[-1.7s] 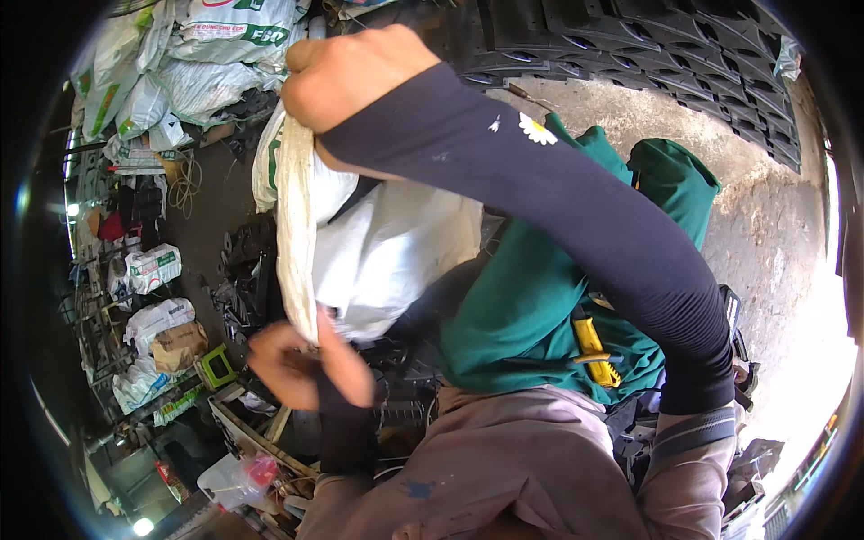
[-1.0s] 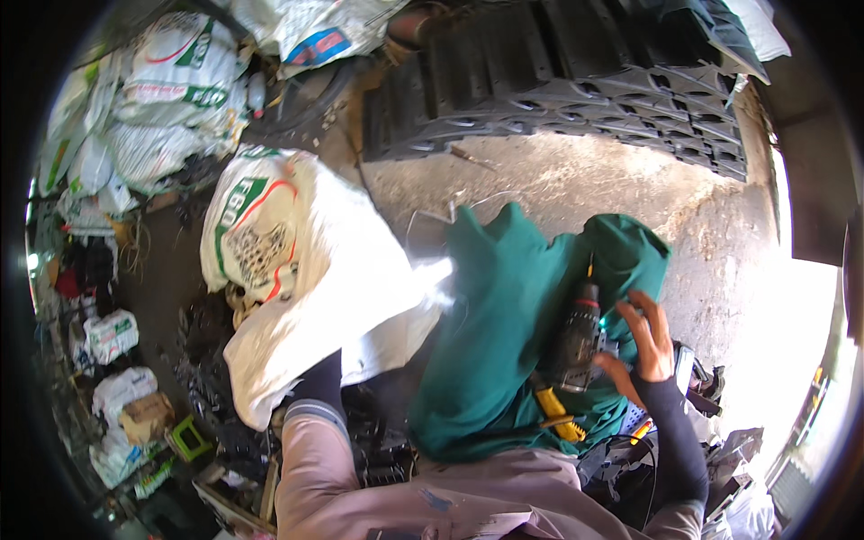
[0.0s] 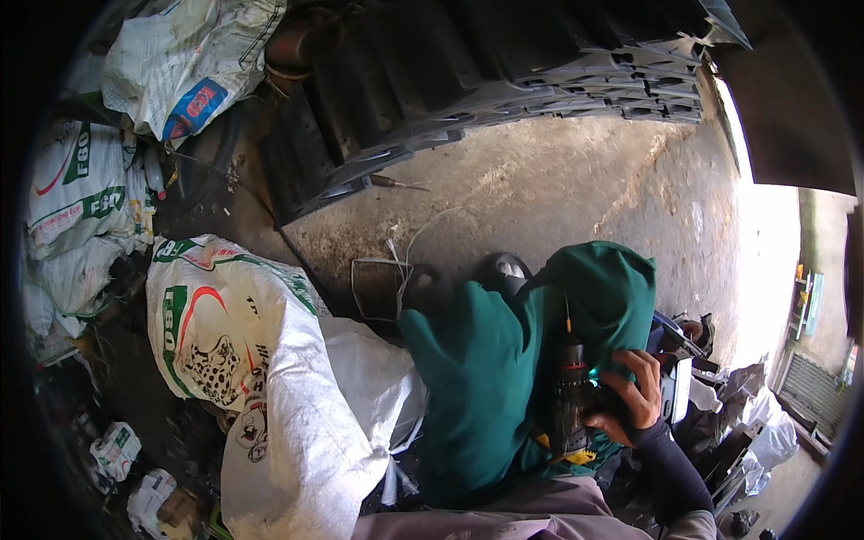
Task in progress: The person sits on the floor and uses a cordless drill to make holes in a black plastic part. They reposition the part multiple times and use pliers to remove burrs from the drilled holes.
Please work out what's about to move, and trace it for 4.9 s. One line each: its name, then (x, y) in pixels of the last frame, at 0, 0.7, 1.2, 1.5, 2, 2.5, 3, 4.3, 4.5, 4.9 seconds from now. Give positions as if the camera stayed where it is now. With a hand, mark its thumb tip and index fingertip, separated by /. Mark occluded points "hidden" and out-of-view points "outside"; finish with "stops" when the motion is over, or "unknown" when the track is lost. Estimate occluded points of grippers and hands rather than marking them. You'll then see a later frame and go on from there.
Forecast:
white woven sack with leopard print: (277, 378) (269, 378) (271, 373) (272, 375) (276, 380) (267, 378) (263, 522) (272, 418) stops
cordless drill: (587, 401) (580, 399) (580, 399) (581, 399) (587, 401) (623, 442) (619, 520) (605, 533) stops
black plastic horn half: hidden hidden hidden hidden hidden (327, 418) outside (476, 432) (427, 438) (476, 459)
black plastic horn half: hidden hidden hidden hidden hidden hidden hidden (708, 399) (559, 454) (482, 441)
left hand: (368, 344)/(353, 342) (364, 340)/(347, 336) (362, 335)/(344, 329) (359, 336)/(340, 328) (324, 336)/(300, 321) (301, 349)/(262, 322) outside (384, 445)/(366, 389) (364, 444)/(375, 388) (425, 460)/(438, 425)
right hand: (582, 422)/(608, 376) (583, 417)/(610, 372) (585, 413)/(612, 370) (587, 415)/(616, 370) (582, 410)/(606, 367) (565, 436)/(583, 396) (556, 494)/(571, 458) (727, 458)/(740, 373) (576, 489)/(589, 501) (520, 477)/(520, 482)

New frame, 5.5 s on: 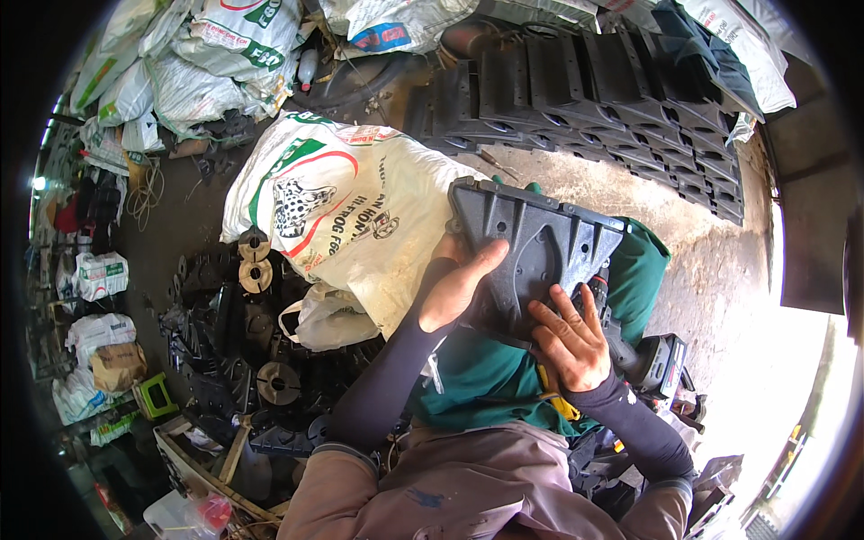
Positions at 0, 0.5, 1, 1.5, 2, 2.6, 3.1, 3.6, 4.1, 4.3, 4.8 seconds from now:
black plastic horn half: (524, 270) (526, 271) (545, 253) (543, 259) (552, 267) (556, 236) (455, 203) (472, 264) (481, 253) (457, 253) (500, 356)
black plastic horn half: (533, 259) (535, 262) (550, 275) (565, 311) (572, 312) (565, 290) (460, 243) (488, 316) (489, 306) (444, 322) (450, 378)
yellow utility knife: (558, 397) (558, 397) (558, 397) (558, 397) (558, 397) (558, 397) (558, 380) (533, 373) (557, 335) (562, 321) (559, 318)
left hand: (501, 241)/(506, 228) (508, 249)/(504, 227) (524, 278)/(513, 224) (514, 342)/(515, 316) (509, 318)/(516, 295) (498, 297)/(493, 243) (391, 222)/(389, 184) (416, 282)/(410, 254) (417, 285)/(427, 258) (411, 323)/(389, 235) (463, 313)/(483, 242)
right hand: (540, 344)/(544, 334) (545, 349)/(547, 338) (648, 272)/(638, 242) (648, 257)/(623, 243) (640, 252)/(629, 238) (679, 226)/(642, 214) (558, 410)/(565, 400) (536, 374)/(547, 371) (564, 369)/(553, 315) (543, 341)/(564, 270) (529, 347)/(509, 241)

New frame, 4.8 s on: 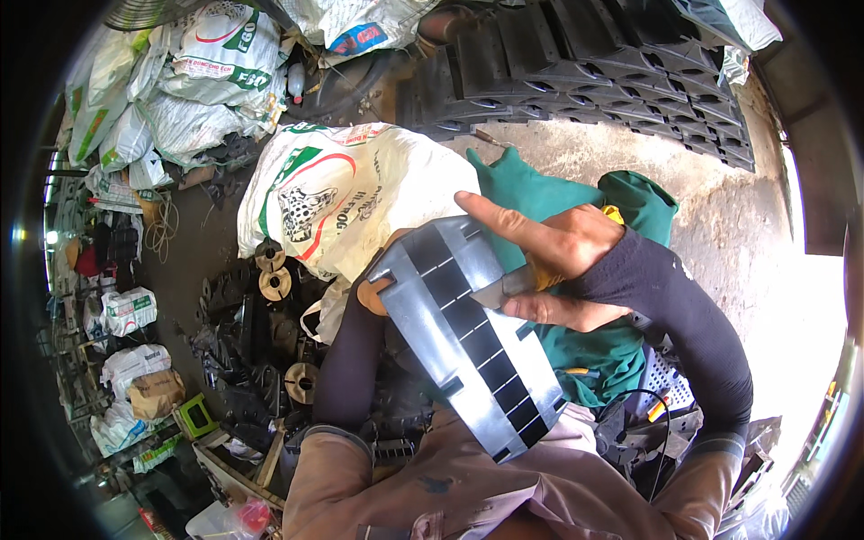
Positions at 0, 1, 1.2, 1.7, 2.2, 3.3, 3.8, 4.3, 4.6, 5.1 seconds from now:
white woven sack with leopard print: (344, 193) (344, 193) (344, 193) (344, 193) (344, 193) (344, 193) (344, 193) (344, 193) (344, 193) (362, 212)
cordless drill: (645, 300) (645, 300) (645, 300) (645, 300) (645, 300) (658, 305) (724, 267) (634, 269) (632, 271) hidden
black plastic horn half: (497, 324) (446, 231) (450, 235) (456, 256) (430, 212) (461, 232) (511, 246) (560, 233) (556, 242) hidden
black plastic horn half: (448, 351) (475, 296) (484, 298) (490, 312) (444, 259) (472, 253) (530, 269) (564, 253) (557, 260) (558, 248)
yellow utility knife: (540, 273) (560, 265) (551, 267) (560, 274) (538, 353) (551, 397) stops
left hand: (451, 283)/(466, 211) (366, 275)/(347, 228) (362, 284)/(342, 240) (362, 293)/(346, 254) (368, 279)/(361, 244) (365, 225)/(386, 207) (429, 219)/(454, 205) (509, 215)/(501, 206) (499, 253)/(461, 234) (375, 285)/(377, 251)
right hand: (518, 308)/(475, 200) (549, 268)/(564, 223) (545, 265)/(560, 227) (560, 277)/(572, 233) (533, 349)/(545, 324) (582, 291)/(587, 264) (718, 276)/(736, 249) (625, 279)/(648, 274) (618, 290)/(639, 281) (657, 307)/(657, 294)

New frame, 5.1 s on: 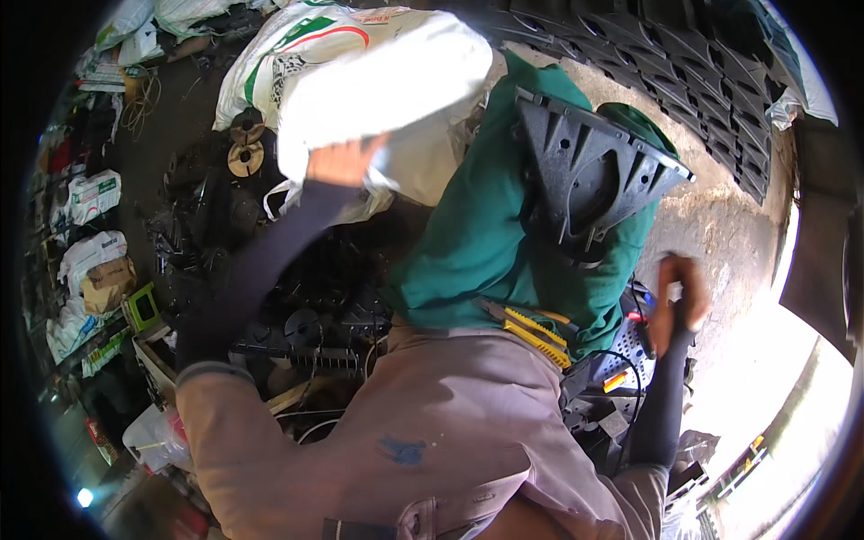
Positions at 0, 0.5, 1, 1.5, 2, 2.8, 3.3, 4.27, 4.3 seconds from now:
white woven sack with leopard print: (365, 88) (325, 56) (379, 67) stops
long-nose pliers: (551, 319) (512, 314) (583, 315) (616, 325) (653, 282) (637, 216) (635, 226) (679, 184) (679, 183)
handful of small metal screws: hidden hidden hidden hidden hidden (549, 204) (571, 219) (587, 154) (590, 155)
left hand: (359, 168)/(372, 129) (423, 47)/(445, 30) (365, 195)/(355, 198) (381, 183)/(375, 190) (348, 189)/(352, 196) (541, 182)/(558, 189) (592, 223)/(599, 223) (608, 133)/(615, 132) (607, 133)/(615, 132)
right hand: (658, 276)/(661, 263) (515, 333)/(531, 310) (579, 346)/(585, 330) (610, 354)/(602, 341) (653, 304)/(623, 299) (580, 237)/(608, 246) (598, 246)/(601, 236) (656, 192)/(661, 204) (654, 192)/(660, 204)

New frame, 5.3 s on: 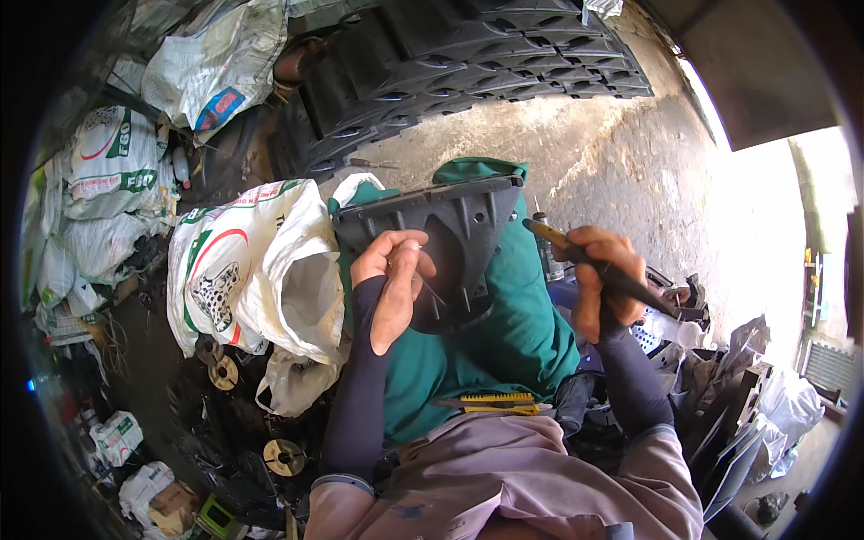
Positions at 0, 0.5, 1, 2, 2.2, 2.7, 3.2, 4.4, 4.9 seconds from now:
long-nose pliers: (594, 266) (601, 260) (520, 302) (522, 244) (520, 235) (524, 244) (536, 231) (563, 263) (525, 231)
handful of small metal screws: (417, 268) (415, 270) (453, 319) hidden hidden hidden hidden hidden hidden
left hand: (412, 242)/(424, 242) (409, 240)/(426, 242) (499, 337)/(469, 311) (442, 209)/(449, 217) (441, 207)/(448, 216) (433, 202)/(449, 211) (429, 185)/(444, 194) (428, 192)/(440, 196) (432, 194)/(440, 197)
right hand: (570, 260)/(591, 247) (568, 253)/(585, 242) (494, 317)/(487, 320) (503, 258)/(514, 253) (503, 251)/(514, 249) (506, 253)/(511, 250) (515, 246)/(524, 245) (533, 267)/(543, 252) (501, 240)/(505, 239)

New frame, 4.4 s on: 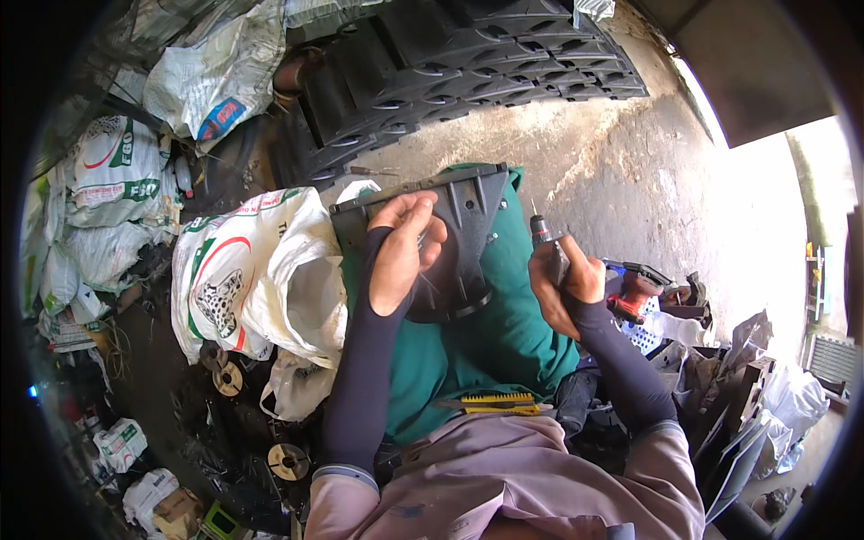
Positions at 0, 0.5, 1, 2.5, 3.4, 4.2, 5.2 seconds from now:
long-nose pliers: (558, 263) (520, 233) (543, 231) (540, 277) (518, 265) (517, 259) (520, 248)
left hand: (424, 197)/(436, 201) (427, 199)/(436, 202) (427, 197)/(434, 202) (422, 223)/(433, 202) (472, 268)/(481, 231) (462, 244)/(481, 248) (393, 217)/(406, 203)
right hand: (529, 268)/(537, 253) (497, 243)/(501, 242) (520, 243)/(526, 234) (523, 264)/(534, 248) (482, 271)/(474, 262) (490, 272)/(490, 261) (505, 272)/(519, 257)

